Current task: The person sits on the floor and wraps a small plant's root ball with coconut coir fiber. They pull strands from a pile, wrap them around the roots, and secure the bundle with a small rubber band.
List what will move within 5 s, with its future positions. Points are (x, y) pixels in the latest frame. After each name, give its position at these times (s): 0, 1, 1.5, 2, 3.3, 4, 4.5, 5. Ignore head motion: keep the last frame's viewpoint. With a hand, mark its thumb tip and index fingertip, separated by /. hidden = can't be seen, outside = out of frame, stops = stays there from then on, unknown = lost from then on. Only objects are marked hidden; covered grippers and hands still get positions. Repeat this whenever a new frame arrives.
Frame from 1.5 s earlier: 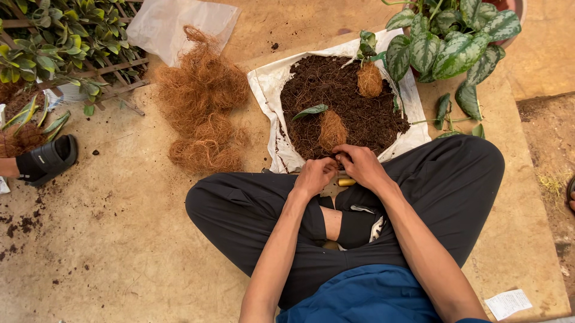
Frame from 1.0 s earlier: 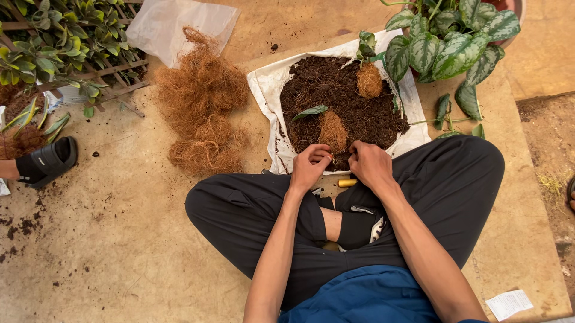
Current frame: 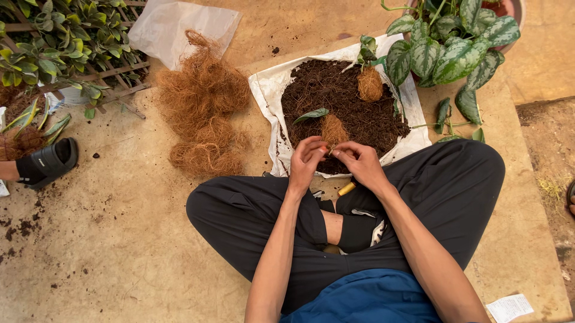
left hand: (322, 151)/(319, 138) (312, 146)/(314, 142) (320, 147)/(312, 134) (309, 144)/(308, 141) (326, 151)/(327, 148) (330, 154)/(330, 152) (328, 148)/(319, 141) (340, 161)/(320, 136)
right hand: (337, 155)/(336, 151) (338, 153)/(336, 147) (338, 151)/(337, 145) (368, 133)/(369, 134) (355, 144)/(363, 131) (334, 154)/(332, 145) (344, 141)/(344, 137) (337, 148)/(338, 143)

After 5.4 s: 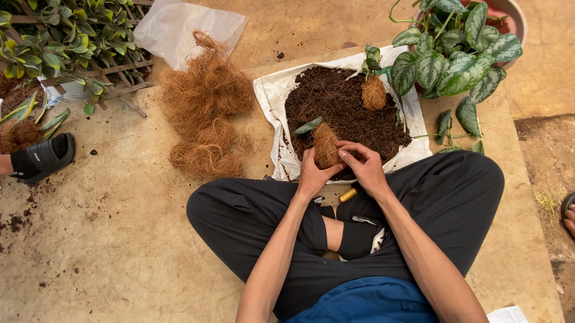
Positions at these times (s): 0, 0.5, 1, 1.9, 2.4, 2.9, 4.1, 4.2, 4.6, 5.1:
coir-wrapped plant cutting: (325, 145) (325, 143) (331, 145) (337, 152) (334, 155) (317, 148) (340, 171) (342, 174) (343, 179) (336, 180)
left hand: (342, 165)/(320, 143) (339, 160)/(326, 145) (322, 151)/(331, 148) (334, 154)/(334, 147) (328, 150)/(326, 146) (299, 145)/(308, 138) (331, 156)/(343, 157) (336, 159)/(346, 160) (342, 165)/(349, 171) (333, 165)/(340, 171)
right hand: (343, 153)/(339, 150) (353, 147)/(349, 143) (342, 156)/(337, 154) (343, 154)/(342, 152) (338, 161)/(340, 154) (335, 164)/(332, 161) (348, 165)/(349, 157) (348, 164)/(348, 161) (351, 164)/(349, 161) (348, 163)/(344, 158)

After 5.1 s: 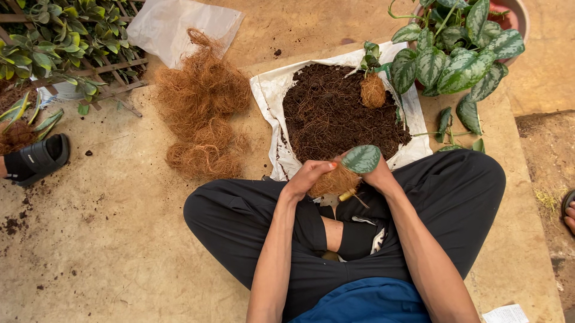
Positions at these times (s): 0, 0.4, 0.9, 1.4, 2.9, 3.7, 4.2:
coir-wrapped plant cutting: (335, 179) (330, 182) (332, 201) (330, 211) (321, 158) (316, 156) (305, 155)
left hand: (331, 164)/(339, 169) (328, 167)/(339, 174) (338, 188)/(333, 195) (338, 202)/(333, 202) (311, 148)/(310, 164) (304, 145)/(307, 145) (292, 146)/(299, 145)
right hand: (347, 162)/(343, 157) (349, 159)/(344, 157) (348, 168)/(346, 161) (356, 156)/(352, 155) (328, 183)/(323, 187) (327, 186)/(322, 189) (322, 196)/(320, 200)

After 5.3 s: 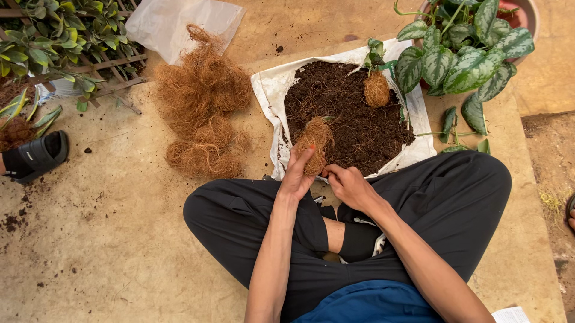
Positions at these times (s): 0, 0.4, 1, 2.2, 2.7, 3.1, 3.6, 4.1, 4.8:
coir-wrapped plant cutting: (314, 145) (315, 144) (316, 144) (322, 148) (322, 148) (322, 150) (328, 148) (329, 152) (338, 159)
left hand: (308, 147)/(307, 138) (307, 146)/(312, 139) (304, 144)/(312, 136) (312, 145)/(324, 140) (326, 152)/(328, 142) (333, 155)/(324, 137) (322, 153)/(326, 141) (321, 150)/(336, 149) (336, 158)/(344, 152)
right hand: (331, 176)/(326, 172) (331, 175)/(326, 171) (338, 169)/(333, 167) (337, 166)/(338, 161) (336, 167)/(336, 160) (342, 165)/(338, 159) (341, 160)/(341, 157) (339, 166)/(341, 159) (349, 151)/(363, 169)

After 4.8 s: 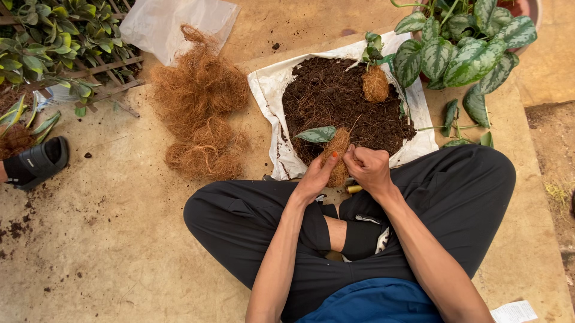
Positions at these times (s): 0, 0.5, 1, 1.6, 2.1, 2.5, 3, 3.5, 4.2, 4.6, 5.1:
coir-wrapped plant cutting: (336, 156) (335, 157) (335, 154) (340, 155) (341, 159) (336, 159) (330, 159) (344, 170) (340, 162) (341, 162) (331, 155)
left hand: (334, 155)/(343, 149) (333, 157)/(342, 152) (331, 158)/(328, 143) (328, 149)/(342, 144) (342, 163)/(346, 148) (334, 160)/(338, 148) (333, 160)/(340, 156) (346, 175)/(350, 156) (341, 162)/(340, 147) (345, 161)/(345, 146) (322, 149)/(323, 142)
right hand: (347, 148)/(361, 166) (359, 138)/(369, 159) (353, 141)/(367, 160) (358, 141)/(369, 163) (356, 146)/(365, 162) (348, 145)/(350, 161) (350, 150)/(357, 167) (356, 146)/(365, 163) (355, 147)/(362, 165) (358, 145)/(357, 156) (345, 146)/(342, 155)

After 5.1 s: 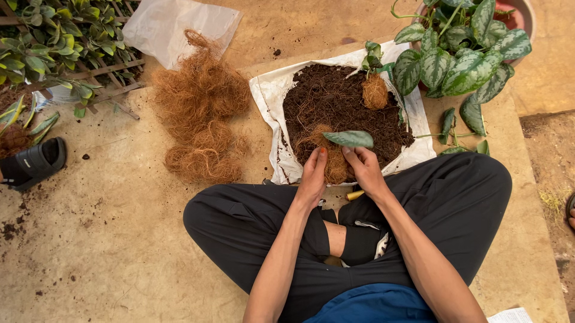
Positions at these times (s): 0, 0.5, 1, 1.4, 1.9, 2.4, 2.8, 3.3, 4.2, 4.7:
coir-wrapped plant cutting: (332, 159) (331, 159) (330, 164) (335, 168) (325, 155) (329, 153) (323, 153) (321, 151) (317, 150) (311, 151)
left hand: (324, 152)/(324, 146) (334, 159)/(328, 148) (337, 161)/(340, 158) (342, 168)/(347, 170) (329, 156)/(326, 141) (325, 154)/(329, 145) (322, 153)/(324, 143) (317, 151)/(323, 142) (327, 156)/(324, 143) (324, 158)/(316, 145)
right hand: (346, 150)/(344, 159) (344, 152)/(337, 153) (349, 149)/(360, 169) (351, 150)/(362, 168) (343, 149)/(350, 169) (345, 149)/(358, 170) (340, 155)/(354, 172) (339, 156)/(349, 176) (336, 161)/(348, 176) (331, 169)/(341, 181)

